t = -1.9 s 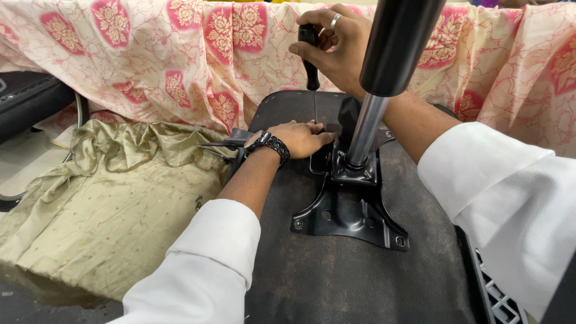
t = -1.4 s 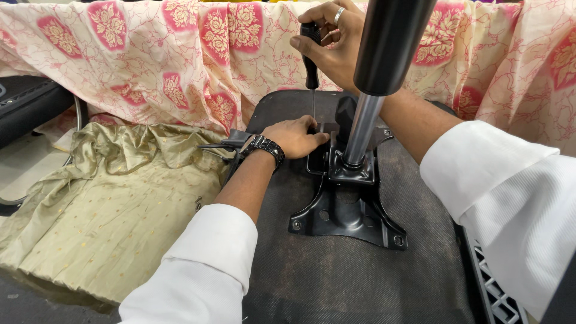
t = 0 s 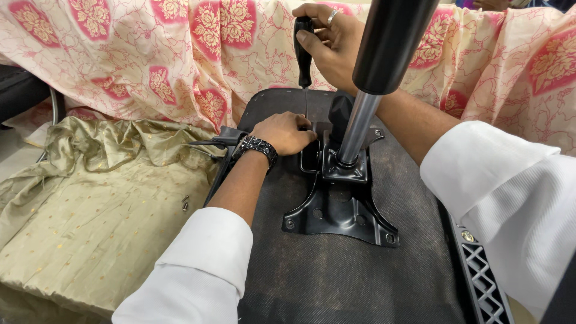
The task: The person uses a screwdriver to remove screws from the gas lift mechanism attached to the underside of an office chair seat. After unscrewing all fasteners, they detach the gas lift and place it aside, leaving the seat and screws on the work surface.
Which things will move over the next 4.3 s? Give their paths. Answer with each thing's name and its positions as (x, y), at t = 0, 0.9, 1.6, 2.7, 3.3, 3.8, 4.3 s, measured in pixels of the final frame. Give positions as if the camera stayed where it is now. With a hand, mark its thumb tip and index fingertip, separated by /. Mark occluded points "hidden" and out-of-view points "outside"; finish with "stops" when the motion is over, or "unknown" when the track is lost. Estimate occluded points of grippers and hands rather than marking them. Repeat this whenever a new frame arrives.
left hand: (314, 137)/(309, 129) (312, 138)/(305, 126) (298, 126)/(303, 118) (304, 123)/(303, 117) stops
right hand: (298, 36)/(297, 13) (293, 35)/(304, 16) (291, 36)/(300, 17) (293, 30)/(292, 4) (300, 30)/(303, 39) (300, 30)/(305, 36) (292, 34)/(305, 23)

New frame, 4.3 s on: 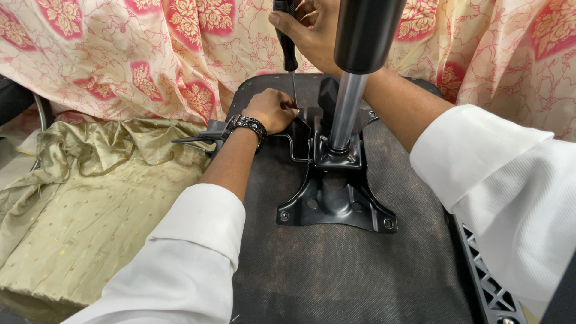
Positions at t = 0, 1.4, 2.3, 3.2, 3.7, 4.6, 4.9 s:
right hand: (273, 17)/(285, 3) (289, 3)/outside (283, 7)/(286, 0) (282, 5)/outside (285, 3)/outside (282, 12)/outside (283, 4)/outside

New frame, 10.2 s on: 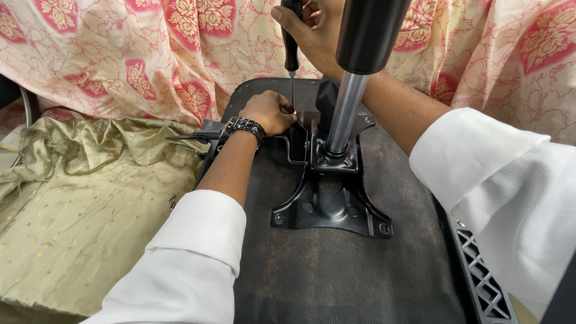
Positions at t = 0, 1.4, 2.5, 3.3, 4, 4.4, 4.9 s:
right hand: (278, 13)/(289, 5) (291, 1)/(298, 10) (278, 9)/(289, 5) (295, 18)/outside (290, 16)/outside (282, 27)/(298, 19) (293, 21)/(306, 34)

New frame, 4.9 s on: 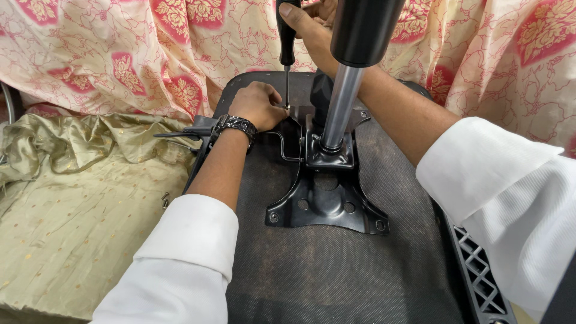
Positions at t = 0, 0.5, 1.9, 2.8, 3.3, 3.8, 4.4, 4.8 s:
right hand: (285, 12)/(299, 26) (277, 17)/outside (267, 23)/outside (274, 17)/outside (274, 16)/outside (274, 24)/outside (271, 20)/outside (274, 16)/outside

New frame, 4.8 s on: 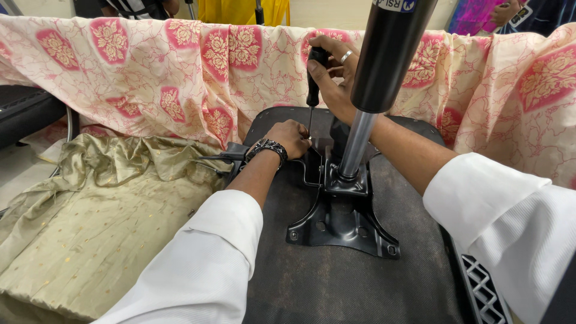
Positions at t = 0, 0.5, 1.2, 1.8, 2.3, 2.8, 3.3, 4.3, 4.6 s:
left hand: (309, 143)/(310, 137) (309, 144)/(309, 137) (308, 144)/(307, 137) (313, 144)/(306, 144) (322, 149)/(316, 147) stops
right hand: (308, 65)/(312, 43) (307, 65)/(312, 43) (314, 61)/(314, 39) (312, 61)/(317, 39) (313, 59)/(319, 38) (313, 59)/(319, 42) (313, 58)/(323, 36) stops

